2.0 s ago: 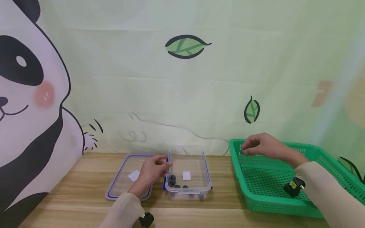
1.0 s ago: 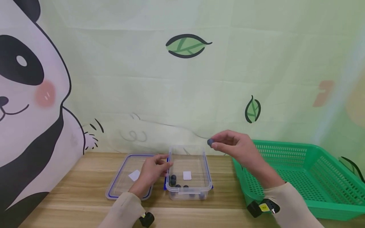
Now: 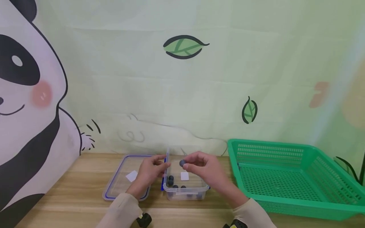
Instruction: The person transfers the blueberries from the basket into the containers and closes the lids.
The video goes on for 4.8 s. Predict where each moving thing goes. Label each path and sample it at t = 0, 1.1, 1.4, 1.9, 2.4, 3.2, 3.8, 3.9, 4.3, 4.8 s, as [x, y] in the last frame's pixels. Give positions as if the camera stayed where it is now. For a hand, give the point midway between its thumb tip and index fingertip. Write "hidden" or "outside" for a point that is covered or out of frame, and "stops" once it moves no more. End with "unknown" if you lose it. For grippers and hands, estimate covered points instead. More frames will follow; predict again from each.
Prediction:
blueberry: [182, 163] hidden hidden [179, 197] stops
right hand: [181, 160] [177, 178] [177, 178] [183, 166] [207, 141] [235, 134] [233, 153] [232, 155] [232, 161] [233, 166]

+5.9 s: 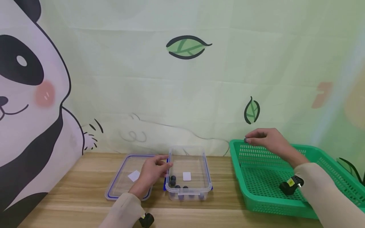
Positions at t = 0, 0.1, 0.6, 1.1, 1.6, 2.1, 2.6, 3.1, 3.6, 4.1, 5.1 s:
blueberry: [246, 140] [246, 136] [236, 126] [217, 134] [197, 147] [187, 160] [182, 172] [182, 176] hidden hidden [191, 159]
right hand: [238, 137] [239, 134] [231, 125] [213, 132] [195, 145] [185, 156] [180, 166] [179, 170] [180, 170] [184, 161] [223, 136]

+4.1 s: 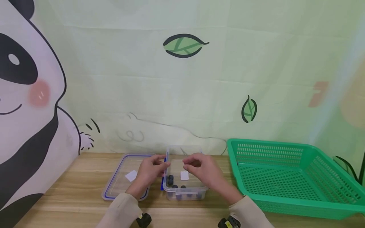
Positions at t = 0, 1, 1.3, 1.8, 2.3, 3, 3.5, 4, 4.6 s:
right hand: [181, 161] [220, 135] [233, 129] [234, 141] [233, 153] [232, 160] [232, 164] [232, 164] [233, 145]

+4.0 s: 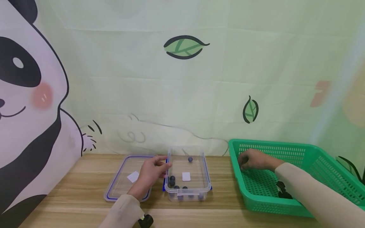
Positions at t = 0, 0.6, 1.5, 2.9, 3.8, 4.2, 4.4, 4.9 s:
blueberry: hidden [241, 147] [222, 132] [181, 176] hidden hidden hidden hidden
left hand: [169, 157] [169, 157] [168, 157] [169, 157] [169, 157] [165, 155] [158, 150] [139, 150]
right hand: [233, 164] [234, 146] [217, 132] [179, 171] [179, 176] [178, 172] [174, 166] [154, 161]

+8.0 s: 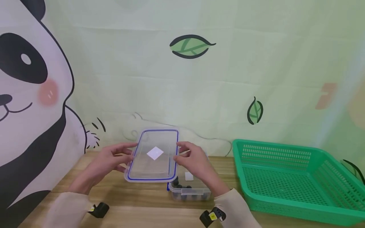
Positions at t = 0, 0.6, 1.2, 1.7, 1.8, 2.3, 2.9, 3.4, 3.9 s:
clear plastic lid with blue seal: [155, 153] [174, 149] [183, 138] [188, 144] [188, 146] [187, 160] [182, 163] [181, 163] hidden
clear plastic container with blue clips: [190, 176] [190, 176] [190, 176] [190, 176] [190, 176] [190, 176] [184, 176] [181, 176] hidden
left hand: [137, 147] [156, 143] [164, 139] [169, 140] [169, 141] [171, 154] [167, 156] [166, 157] unknown
right hand: [173, 148] [193, 143] [203, 139] [204, 138] [204, 140] [202, 157] [197, 159] [195, 158] unknown

